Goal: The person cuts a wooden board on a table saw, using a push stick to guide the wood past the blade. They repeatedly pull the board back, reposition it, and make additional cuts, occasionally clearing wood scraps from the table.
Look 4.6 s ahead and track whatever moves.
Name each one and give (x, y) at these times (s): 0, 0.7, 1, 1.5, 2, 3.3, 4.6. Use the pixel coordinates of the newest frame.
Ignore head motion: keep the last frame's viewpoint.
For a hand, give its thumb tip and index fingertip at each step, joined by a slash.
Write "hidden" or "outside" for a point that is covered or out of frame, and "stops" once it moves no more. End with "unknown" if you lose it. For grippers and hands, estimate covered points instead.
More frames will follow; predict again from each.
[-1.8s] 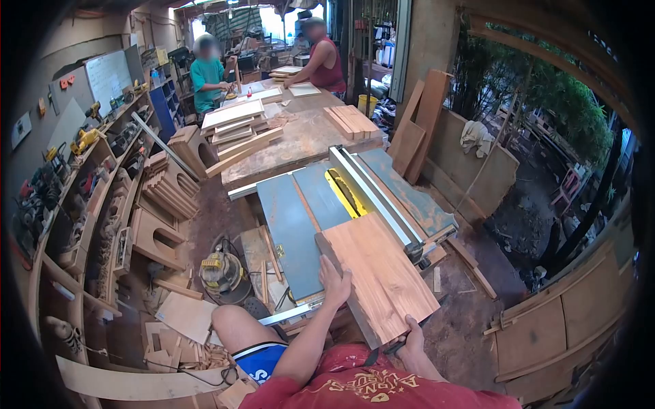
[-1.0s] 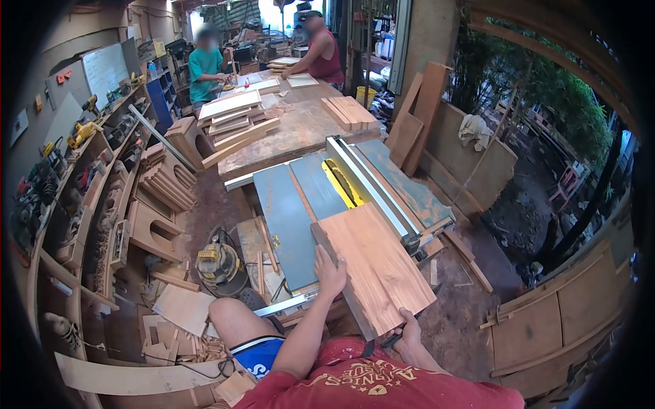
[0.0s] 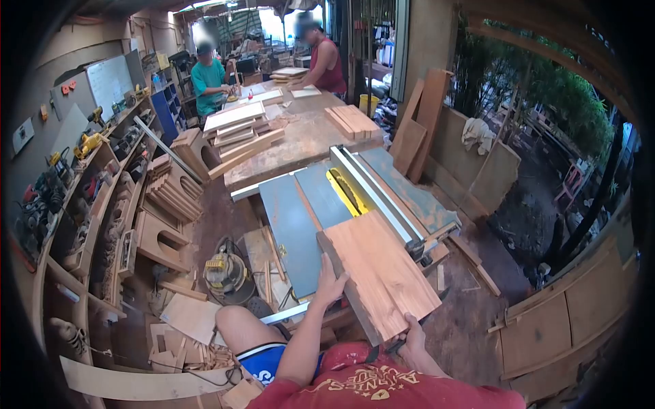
wide wooden board with dark edge: (378, 275) (376, 273) (374, 273) (374, 273) (373, 274) (372, 269) (356, 236)
black push stick: (396, 345) (399, 342) (400, 340) (399, 342) (399, 340) (414, 318) (436, 308)
left hand: (348, 273)/(324, 255) (330, 294)/(344, 291) (326, 291)/(339, 284) (327, 290)/(342, 282) (325, 285)/(339, 279) (381, 346)/(348, 302) (366, 296)/(342, 271)
right hand: (408, 314)/(403, 320) (406, 315)/(402, 319) (405, 313)/(402, 318) (406, 315)/(401, 319) (406, 314)/(403, 318) (406, 307)/(397, 308) (430, 320)/(431, 315)

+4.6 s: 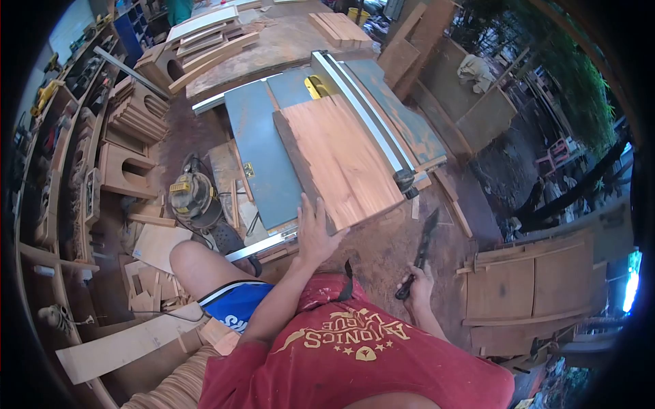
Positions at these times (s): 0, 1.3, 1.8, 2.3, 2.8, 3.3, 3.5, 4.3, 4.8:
wide wooden board with dark edge: (338, 158) (315, 132) (311, 120) (312, 115) (308, 106) (302, 96) (298, 93) (283, 82) (286, 118)
black push stick: (421, 254) (410, 192) (401, 175) (400, 171) (393, 159) (383, 142) (379, 137) (351, 99) (287, 41)
narrow wooden strip: hidden hidden hidden hidden hidden hidden hidden (298, 63) (265, 40)
left hand: (346, 231)/(319, 200) (326, 191)/(299, 160) (324, 178)/(313, 150) (322, 171)/(314, 146) (318, 162)/(310, 138) (311, 148)/(304, 126) (308, 143)/(303, 122) (296, 119)/(293, 99) (301, 177)/(296, 151)
right hand: (413, 266)/(414, 260) (448, 238)/(442, 216) (440, 218)/(434, 196) (437, 211)/(432, 191) (431, 198)/(424, 178) (423, 179)/(414, 160) (416, 171)/(409, 156) (387, 117)/(376, 104) (337, 74)/(331, 57)

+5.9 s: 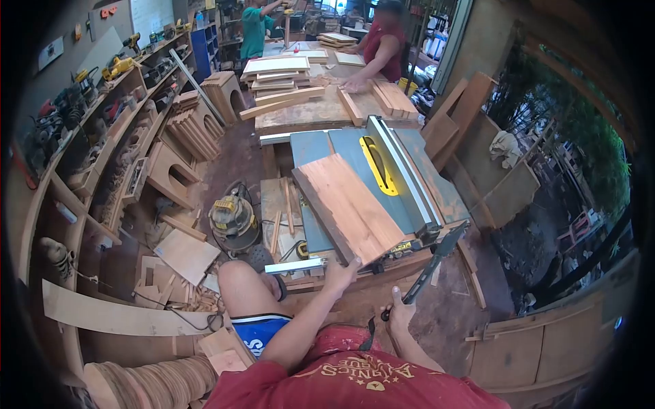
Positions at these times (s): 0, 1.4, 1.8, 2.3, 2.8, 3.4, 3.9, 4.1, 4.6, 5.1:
wide wooden board with dark edge: (347, 210) (393, 230) (387, 217) (385, 202) (381, 189) (377, 170) (370, 156) (367, 150) (356, 136) (353, 156)
black push stick: (427, 271) (422, 284) (418, 270) (419, 257) (468, 259) (432, 224) (423, 202) (419, 194) (409, 175) (382, 80)
narrow wooden strip: hidden hidden hidden hidden hidden hidden hidden hidden (374, 138) (357, 111)
left hand: (357, 259)/(347, 258) (374, 240)/(362, 220) (372, 229)/(356, 207) (384, 263)/(369, 228) (378, 243)/(364, 212) (369, 220)/(358, 191) (363, 202)/(360, 178) (362, 195)/(357, 173) (355, 176)/(352, 155) (353, 198)/(350, 179)
right hand: (397, 288)/(401, 296) (402, 289)/(403, 294) (394, 274)/(392, 279) (389, 255)/(387, 262) (454, 300)/(467, 287) (459, 263)/(456, 246) (452, 237)/(447, 222) (448, 226)/(443, 210) (434, 201)/(429, 190) (398, 108)/(401, 104)

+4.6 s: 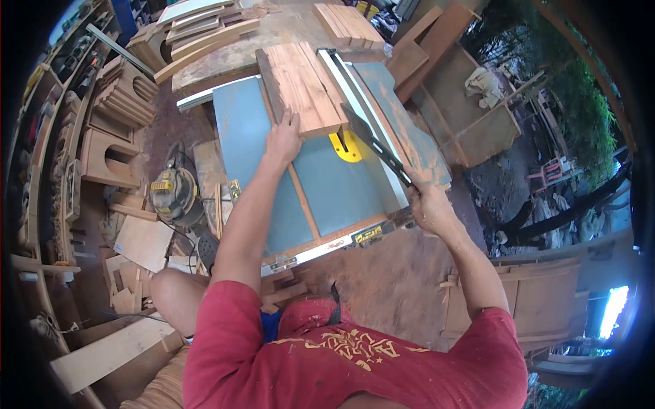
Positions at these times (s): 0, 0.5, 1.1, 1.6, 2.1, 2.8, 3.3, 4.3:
wide wooden board with dark edge: (297, 89) (295, 117) (338, 246) (369, 241) (363, 218) (353, 187) (347, 169) (333, 137)
black push stick: (379, 147) (335, 3) (415, 279) (427, 284) (423, 258) (405, 246) (458, 248) (413, 220)
narrow wooden strip: (325, 82) (300, 45) stops
left hand: (301, 141)/(294, 112) (300, 177)/(294, 150) (345, 283)/(305, 256) (353, 259)/(333, 231) (343, 237)/(322, 209) (360, 264)/(338, 223) (351, 238)/(326, 196) (331, 200)/(313, 158)
right hand: (416, 191)/(409, 170) (364, 49)/(368, 40) (373, 297)/(376, 294) (393, 298)/(397, 303) (379, 284)/(382, 288) (367, 252)/(372, 259) (423, 292)/(424, 289) (447, 276)/(444, 249)

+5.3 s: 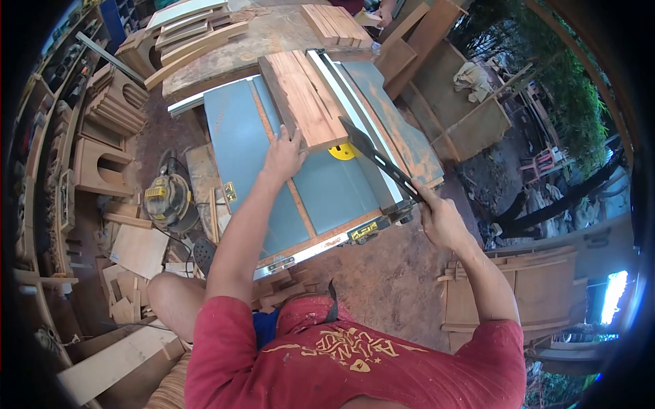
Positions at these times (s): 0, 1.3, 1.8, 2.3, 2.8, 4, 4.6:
wide wooden board with dark edge: (301, 100) (331, 244) (380, 247) (372, 230) (362, 204) (345, 166) (343, 148)
black push stick: (382, 161) (431, 266) (441, 288) (431, 267) (428, 243) (418, 223) (420, 234)
narrow wooden strip: (321, 92) (294, 54) (294, 54) (294, 54) (294, 54) hidden hidden
left hand: (305, 155)/(295, 129) (346, 277)/(310, 256) (368, 261)/(347, 232) (356, 236)/(335, 208) (345, 210)/(324, 185) (353, 235)/(325, 191) (343, 210)/(314, 165)
right hand: (426, 207)/(417, 184) (390, 304)/(393, 312) (407, 303)/(409, 307) (393, 290)/(397, 297) (384, 269)/(387, 276) (387, 231)/(379, 238) (452, 289)/(452, 267)

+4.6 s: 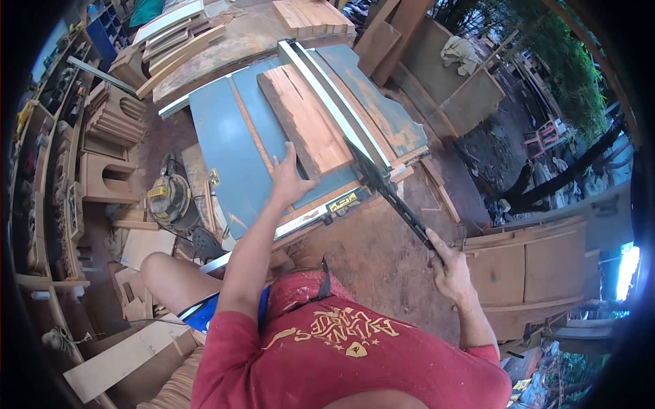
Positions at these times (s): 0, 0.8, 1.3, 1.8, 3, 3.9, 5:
wide wooden board with dark edge: (304, 121) (287, 99) (277, 89) (267, 81) (299, 201) (353, 194) (325, 146)
black push stick: (391, 196) (365, 160) (350, 137) (340, 124) (380, 208) (411, 226) (372, 208)
narrow wooden strip: hidden hidden hidden (288, 73) (263, 48) stops
left hand: (317, 183)/(286, 142) (298, 158)/(276, 124) (287, 141)/(282, 120) (282, 123)/(276, 115) (326, 239)/(292, 219) (345, 202)/(321, 177) (345, 215)/(320, 174)
right hand: (433, 254)/(430, 230) (412, 206)/(404, 182) (398, 178)/(387, 155) (384, 159)/(375, 137) (378, 276)/(384, 277) (389, 257)/(392, 258) (358, 203)/(356, 219)

